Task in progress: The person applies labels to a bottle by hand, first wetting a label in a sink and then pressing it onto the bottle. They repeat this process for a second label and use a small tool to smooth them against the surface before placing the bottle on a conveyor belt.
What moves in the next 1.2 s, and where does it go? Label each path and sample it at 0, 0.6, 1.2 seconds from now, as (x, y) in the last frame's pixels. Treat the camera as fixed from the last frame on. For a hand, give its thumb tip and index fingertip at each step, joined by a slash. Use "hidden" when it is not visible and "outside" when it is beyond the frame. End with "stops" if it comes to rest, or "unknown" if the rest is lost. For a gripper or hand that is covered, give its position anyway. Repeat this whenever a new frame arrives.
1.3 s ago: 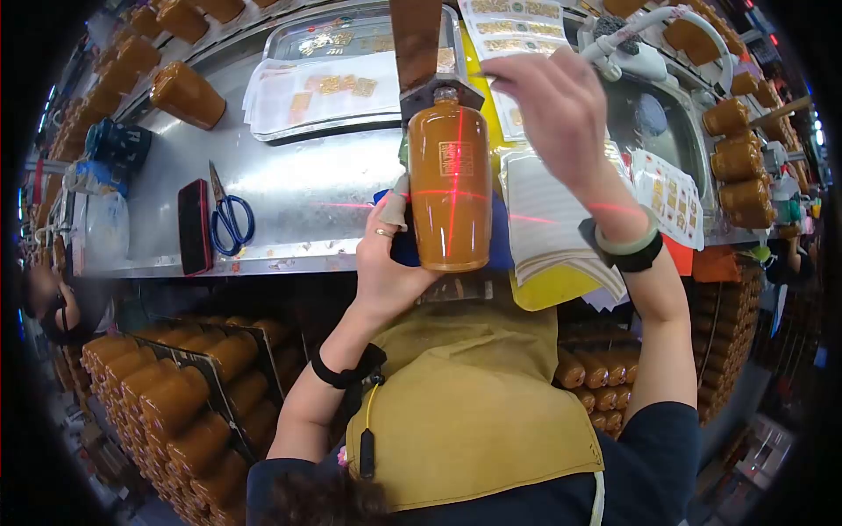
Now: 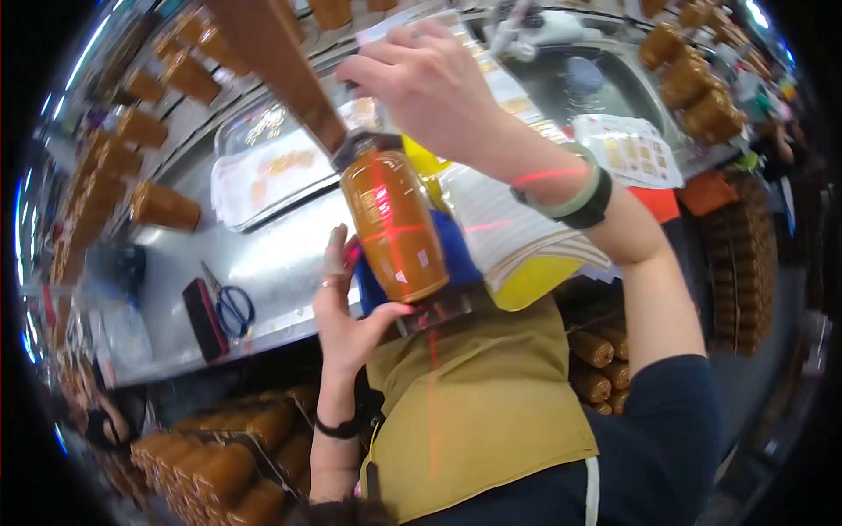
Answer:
amber ceramic bottle: (392, 224) (487, 259) (727, 162)
small dark green smoothing tool: (351, 87) (528, 145) hidden
left hand: (412, 304)/(340, 232) (496, 275)/(463, 212) (405, 192)/(380, 146)
right hand: (367, 91)/(360, 83) (494, 157)/(504, 138) (743, 153)/(745, 153)

